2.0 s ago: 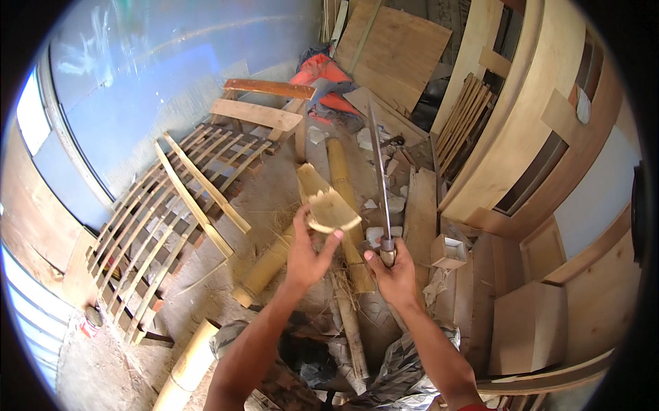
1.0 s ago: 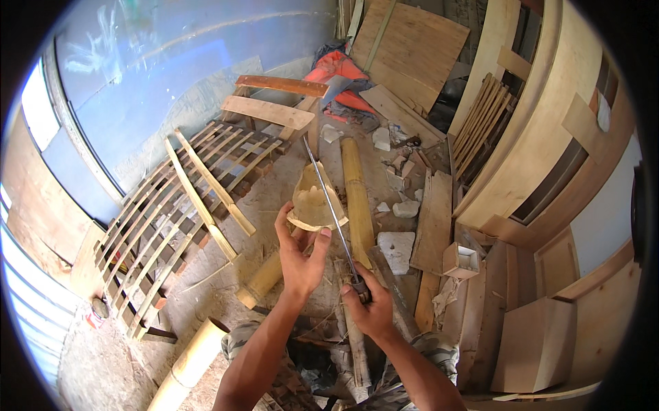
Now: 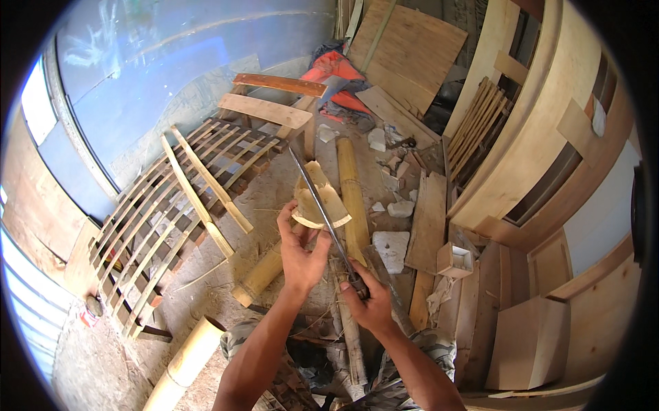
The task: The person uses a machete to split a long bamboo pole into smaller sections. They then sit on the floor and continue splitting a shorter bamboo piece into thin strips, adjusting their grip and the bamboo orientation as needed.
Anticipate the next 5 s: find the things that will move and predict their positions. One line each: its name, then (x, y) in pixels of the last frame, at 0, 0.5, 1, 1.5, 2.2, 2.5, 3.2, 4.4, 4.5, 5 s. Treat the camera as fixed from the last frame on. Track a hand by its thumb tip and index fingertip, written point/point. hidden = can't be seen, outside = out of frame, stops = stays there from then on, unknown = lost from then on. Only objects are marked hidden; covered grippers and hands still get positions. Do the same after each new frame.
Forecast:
machete with a long dark blade: (329, 224) (327, 223) (329, 224) (329, 224) (331, 227) (324, 223) (356, 218) (348, 180) (358, 171) (356, 183)
long split half of a bamboo pole: (317, 200) (317, 201) (317, 200) (316, 200) (322, 203) (328, 203) (338, 204) (322, 165) (330, 160) (327, 155)
left hand: (326, 230)/(296, 204) (326, 230)/(296, 205) (327, 229)/(297, 205) (326, 229)/(295, 205) (323, 229)/(284, 203) (338, 163)/(295, 98) (417, 199)/(452, 166) (381, 120)/(393, 90) (372, 108)/(379, 79) (422, 148)/(446, 108)
right hand: (344, 284)/(352, 260) (343, 284)/(352, 260) (343, 284)/(352, 260) (341, 281)/(350, 261) (342, 273)/(357, 282) (344, 272)/(351, 277) (354, 264)/(362, 270) (350, 221)/(362, 235) (355, 216)/(366, 230) (351, 221)/(358, 230)

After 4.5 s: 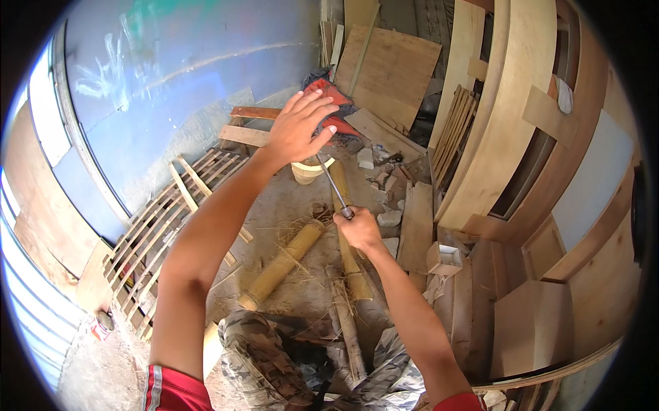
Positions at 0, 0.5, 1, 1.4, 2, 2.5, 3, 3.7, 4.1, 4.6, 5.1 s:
machete with a long dark blade: (329, 178) (333, 190) (323, 171) (333, 169) (325, 164) (333, 186) (328, 191) (322, 173) (329, 160) (332, 125) (328, 120)
long split half of a bamboo pole: (308, 172) (305, 168) (302, 164) (310, 165) (304, 163) hidden hidden (299, 164) (302, 163) (298, 147) (299, 141)
left hand: (333, 129)/(337, 107) (370, 152)/(384, 120) (356, 124)/(368, 99) (308, 146)/(309, 137) (303, 141)/(308, 131) (377, 146)/(394, 116) (374, 150)/(391, 117) (339, 141)/(353, 118) (312, 143)/(310, 136) (295, 107)/(293, 102) (283, 99)/(284, 90)
right hand: (333, 216)/(344, 227) (331, 219)/(338, 228) (325, 201)/(336, 213) (339, 209)/(346, 216) (338, 202)/(344, 205) (337, 213)/(343, 221) (329, 214)/(338, 221) (331, 207)/(338, 215) (345, 198)/(354, 205) (350, 151)/(370, 156) (343, 147)/(361, 146)

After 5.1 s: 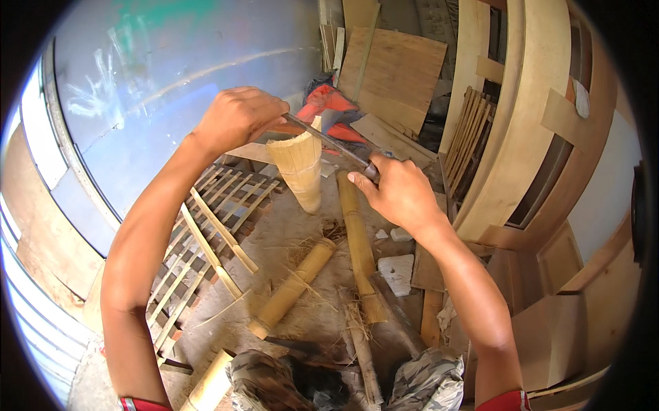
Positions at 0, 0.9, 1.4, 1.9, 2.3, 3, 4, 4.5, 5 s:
machete with a long dark blade: (335, 146) (314, 128) (302, 133) (307, 167) (321, 157) (317, 127) (330, 135) (308, 132) (328, 81)
long split half of a bamboo pole: (301, 173) (295, 168) (289, 168) (295, 185) (301, 179) (295, 168) (304, 166) (288, 168) (289, 154)
left hand: (279, 122)/(279, 111) (270, 105)/(274, 91) (271, 99)/(281, 83) (359, 87)/(372, 29) (280, 139)/(290, 119) (263, 115)/(254, 110) (283, 111)/(284, 98) (255, 109)/(249, 100) (267, 66)/(263, 54)
right hand: (354, 178)/(376, 174) (335, 165)/(354, 164) (322, 175)/(342, 180) (320, 208)/(343, 211) (343, 197)/(357, 199) (349, 149)/(358, 139) (361, 166)/(370, 165) (340, 161)/(349, 154) (370, 122)/(385, 120)

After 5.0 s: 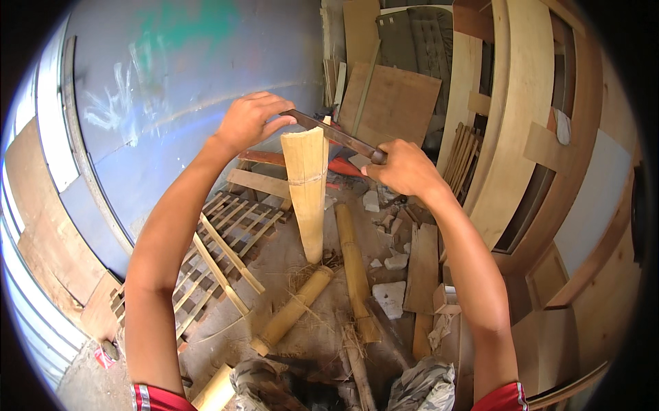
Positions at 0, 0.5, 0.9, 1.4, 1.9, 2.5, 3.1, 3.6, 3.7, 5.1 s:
machete with a long dark blade: (340, 137) (333, 128) (323, 131) (327, 119) (320, 111) (312, 151) (323, 171) (328, 137) (322, 131) (313, 148)
left hand: (293, 119)/(289, 108) (286, 111)/(283, 99) (275, 112)/(274, 100) (280, 109)/(266, 102) (276, 104)/(264, 98) (337, 77)/(344, 42) (274, 145)/(281, 126) (279, 124)/(271, 119) (275, 123)/(266, 118) (272, 137)/(270, 126)
right hand: (371, 171)/(382, 169) (358, 160)/(372, 160) (356, 162)/(365, 160) (373, 138)/(371, 134) (362, 130)/(364, 124) (337, 189)/(350, 188) (345, 204)/(362, 204) (362, 157)/(367, 149) (361, 146)/(363, 140) (336, 197)/(349, 193)

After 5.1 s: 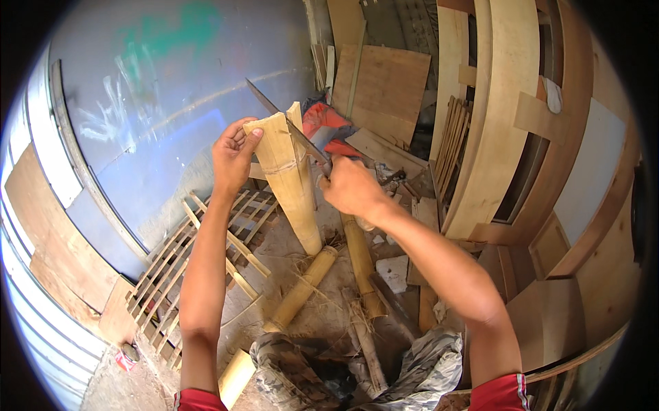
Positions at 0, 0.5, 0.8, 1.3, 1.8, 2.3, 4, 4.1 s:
machete with a long dark blade: (299, 136) (307, 142) (294, 186) (307, 186) (323, 171) (324, 171) (247, 71) (245, 64)
long split half of a bamboo pole: (291, 185) (294, 189) (288, 198) (290, 207) (305, 202) (303, 197) (287, 166) (285, 162)
left hand: (260, 130)/(257, 120) (264, 127)/(268, 128) (237, 148)/(254, 166) (251, 156)/(265, 172) (271, 133)/(283, 147) (275, 155)/(273, 163) (211, 78)/(193, 104) (211, 72)/(192, 99)
right hand: (323, 179)/(336, 174) (311, 189)/(332, 206) (285, 241)/(308, 251) (293, 263)/(308, 259) (322, 227)/(329, 236) (320, 210)/(329, 220) (327, 37)/(333, 37) (325, 33)/(330, 33)

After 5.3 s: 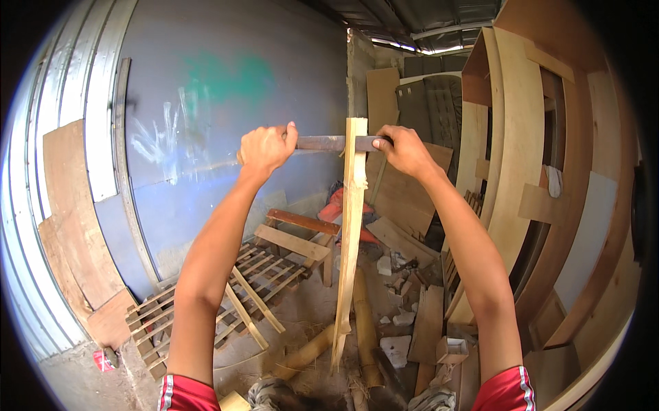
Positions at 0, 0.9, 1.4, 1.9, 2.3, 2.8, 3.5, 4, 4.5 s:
machete with a long dark blade: (321, 143) (329, 229) (324, 218) (322, 214) (323, 219) (325, 224) (323, 231) (322, 242) (313, 250)
long split half of a bamboo pole: (351, 231) (346, 259) (343, 259) (343, 253) (345, 256) (351, 252) (345, 253) (343, 255) (334, 257)
left hand: (293, 129)/(282, 144) (306, 220)/(300, 231) (295, 207)/(286, 217) (297, 192)/(287, 200) (298, 203)/(289, 212) (302, 211)/(292, 219) (299, 220)/(292, 232) (297, 234)/(291, 245) (288, 245)/(281, 255)
right hand: (376, 140)/(381, 140) (373, 208)/(369, 206) (374, 213)/(381, 214) (373, 217)/(380, 220) (370, 224)/(373, 223) (373, 224)/(374, 221) (369, 223)/(369, 222) (364, 233)/(365, 232) (351, 242)/(353, 239)

